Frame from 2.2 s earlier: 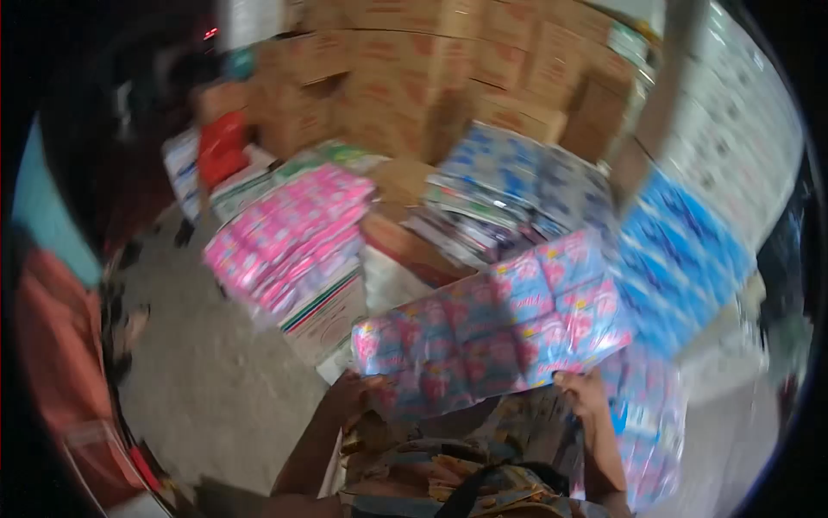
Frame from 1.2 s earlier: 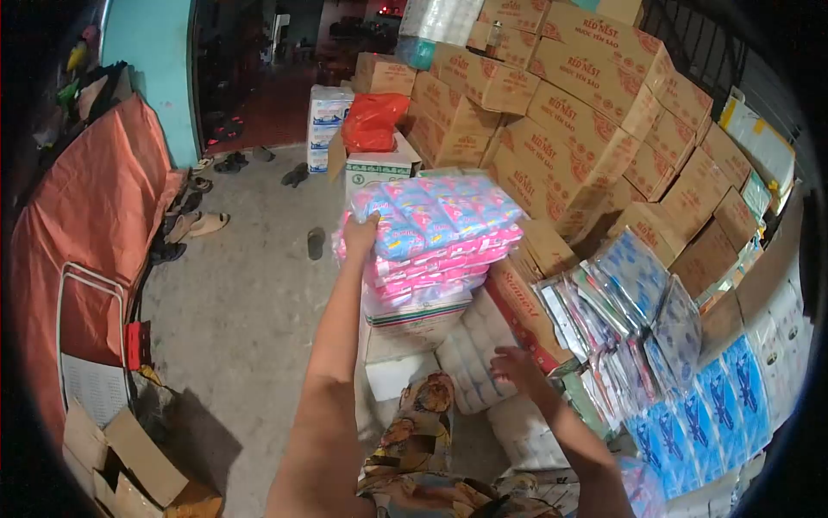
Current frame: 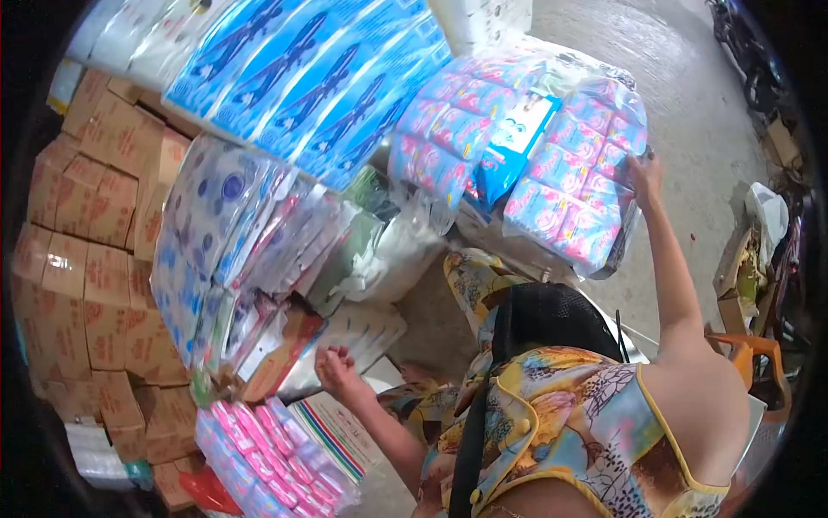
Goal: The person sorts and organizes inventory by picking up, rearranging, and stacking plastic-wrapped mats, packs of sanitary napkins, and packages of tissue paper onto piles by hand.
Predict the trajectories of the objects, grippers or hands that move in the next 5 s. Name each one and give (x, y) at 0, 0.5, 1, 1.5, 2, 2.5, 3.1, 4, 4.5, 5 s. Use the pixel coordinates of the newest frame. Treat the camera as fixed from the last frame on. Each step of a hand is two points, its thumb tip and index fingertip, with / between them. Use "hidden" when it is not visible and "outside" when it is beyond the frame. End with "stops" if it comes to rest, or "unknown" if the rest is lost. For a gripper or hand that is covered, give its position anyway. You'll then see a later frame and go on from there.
blue and pink sanitary napkin multipack: (580, 175) (581, 172) (567, 141) (237, 354) outside outside outside (197, 481) stops
left hand: (328, 355)/(323, 349) (383, 314)/(382, 309) (379, 318)/(383, 310) (377, 377)/(380, 369) (369, 513)/(359, 507) outside outside (312, 442)/(303, 439) (367, 348)/(356, 343) (391, 342)/(392, 339)
right hand: (631, 154)/(639, 150) (629, 136)/(612, 137) (628, 101)/(614, 95) (389, 197)/(362, 173) (313, 448)/(282, 442) (217, 485)/(215, 478) (350, 372)/(342, 370) (499, 132)/(496, 136) (476, 89)/(471, 96) (484, 108)/(482, 106)

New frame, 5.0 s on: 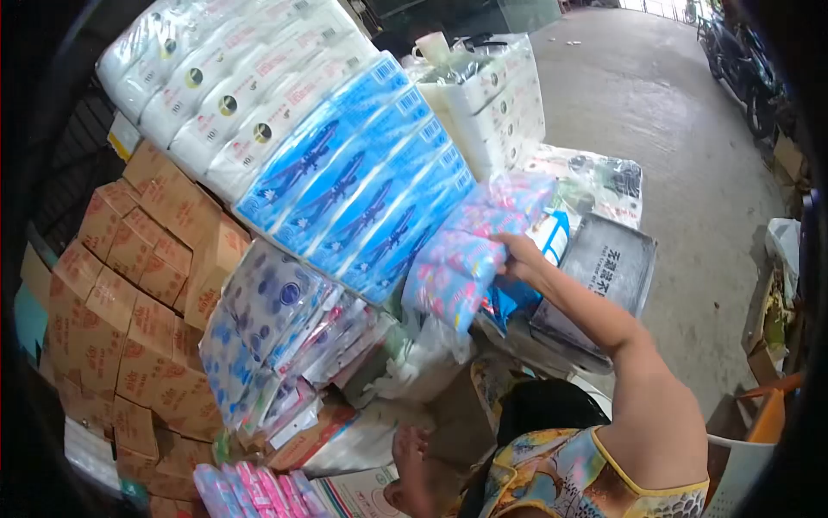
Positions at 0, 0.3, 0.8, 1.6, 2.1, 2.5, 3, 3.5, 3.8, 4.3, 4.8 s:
blue and pink sanitary napkin multipack: (475, 249) (477, 299) (421, 331) (334, 426) outside outside outside outside outside outside outside
left hand: (411, 430)/(413, 429) (402, 413)/(427, 393) (372, 441)/(388, 404) (389, 513)/(390, 501) outside outside outside outside outside outside (387, 458)/(378, 454)
right hand: (493, 236)/(493, 232) (509, 283)/(501, 280) (465, 350)/(453, 316) (415, 458)/(379, 433) outside/(252, 514) outside (409, 400)/(405, 394) (449, 321)/(445, 315) (512, 237)/(509, 220) (499, 252)/(506, 232) (502, 251)/(509, 231)

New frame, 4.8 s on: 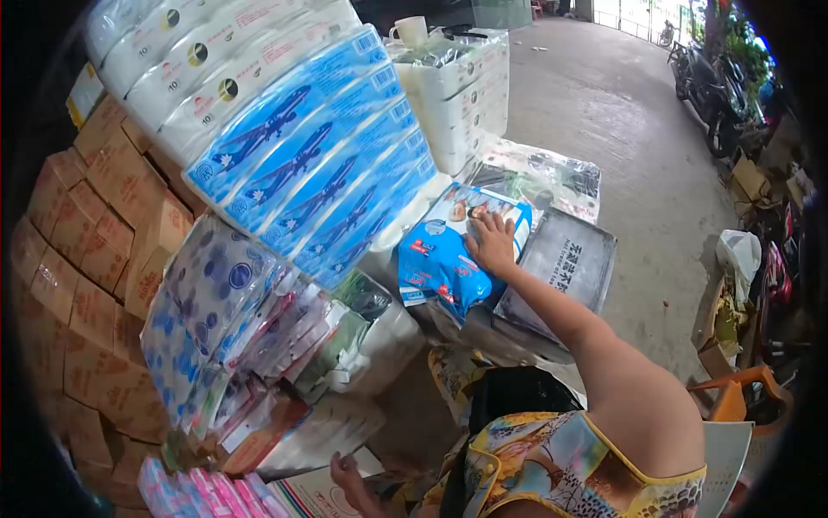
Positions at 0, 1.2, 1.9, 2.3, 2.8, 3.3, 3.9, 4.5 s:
wrapped mats with purple circles: (217, 275) (217, 275) (217, 275) (209, 281) (291, 364) (335, 389) (390, 335) (436, 215)
left hand: (347, 457)/(337, 453) (376, 453)/(365, 450) (380, 462)/(371, 463) (381, 464)/(375, 466) (299, 447)/(317, 415) (331, 425)/(328, 405) (362, 379)/(340, 357) (632, 294)/(627, 275)
right hand: (467, 237)/(475, 218) (476, 248)/(486, 220) (302, 283)/(255, 270) (267, 280)/(242, 274) (386, 352)/(352, 355) (462, 417)/(423, 392) (457, 337)/(433, 308) (476, 203)/(475, 203)

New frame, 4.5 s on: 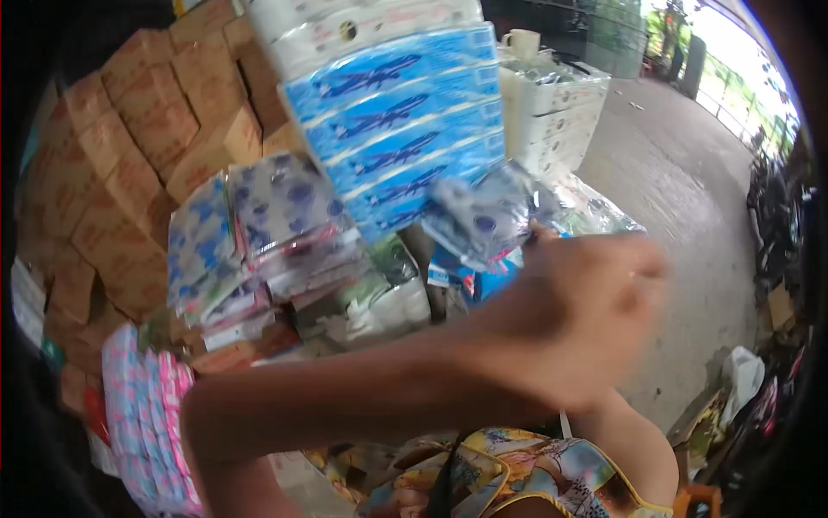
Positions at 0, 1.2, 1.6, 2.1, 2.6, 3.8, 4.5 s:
wrapped mats with purple circles: (285, 205) (285, 205) (285, 205) (285, 205) (285, 205) (313, 286) (357, 280)
left hand: (634, 290)/(635, 283) (580, 423)/(583, 316) (307, 426)/(295, 365) (281, 489)/(253, 470) (286, 432)/(281, 424) (276, 332)/(306, 312) (315, 339)/(296, 312)
right hand: (528, 218)/(527, 218) (529, 223)/(529, 226) (529, 229)/(529, 232) (531, 227)/(534, 233) (385, 244)/(384, 233) (381, 322)/(354, 322) (437, 307)/(447, 263)

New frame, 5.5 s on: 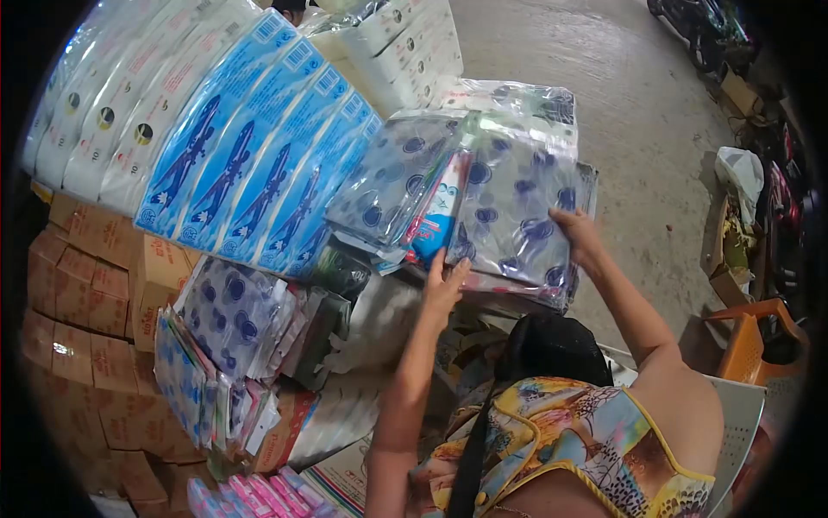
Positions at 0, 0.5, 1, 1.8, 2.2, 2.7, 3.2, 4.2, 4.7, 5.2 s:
wrapped mats with purple circles: (515, 214) (524, 202) (524, 204) (520, 201) (511, 207) (506, 191) stops
wrapped mats with blue circles: (179, 378) (179, 378) (179, 378) (179, 378) (179, 378) (179, 378) (179, 378) (288, 402) (351, 340) (397, 274)
left hand: (466, 264)/(443, 251) (464, 260)/(440, 246) (459, 278)/(455, 268) (413, 311)/(410, 306) (399, 331)/(400, 325) (349, 369)/(352, 364) (324, 417)/(327, 411) (280, 437)/(285, 421) (322, 391)/(321, 365) (367, 339)/(361, 327)
right hand: (551, 211)/(552, 205) (552, 216)/(559, 208) (559, 212)/(562, 206) (555, 208)/(577, 187) (543, 184)/(564, 159) (269, 315)/(258, 306) (208, 392)/(186, 405) (387, 415)/(358, 411) (406, 336)/(383, 288) (448, 273)/(441, 240)

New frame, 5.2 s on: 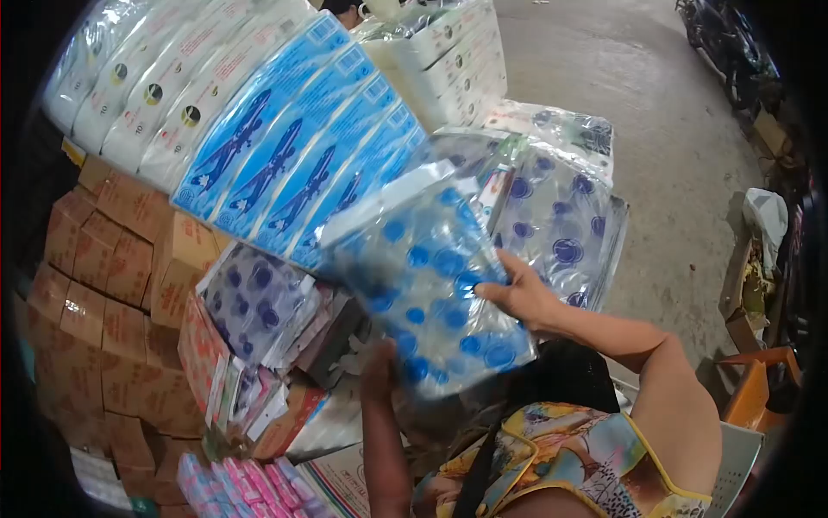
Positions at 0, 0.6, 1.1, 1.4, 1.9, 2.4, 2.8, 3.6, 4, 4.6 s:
wrapped mats with blue circles: (427, 285) (423, 152) (421, 184) (421, 175) stops
wrapped mats with purple circles: (255, 300) (255, 300) (255, 300) (255, 300) (248, 301) (247, 302) (253, 319) (307, 366) (311, 332) (522, 221)
left hand: (388, 344)/(384, 332) (363, 215)/(364, 217) (386, 243)/(380, 240) (316, 304)/(319, 298) (263, 323)/(277, 317) (264, 319)/(273, 314) (272, 339)/(279, 333) (347, 413)/(353, 404) (368, 402)/(364, 387) (493, 282)/(498, 272)
right hand: (478, 290)/(474, 258) (452, 156)/(465, 144) (447, 170)/(459, 173) (457, 209)/(464, 175) (464, 267)/(462, 254) (450, 297)/(445, 281) (387, 295)/(389, 292) (300, 322)/(303, 323) (363, 339)/(340, 307) (569, 212)/(557, 212)

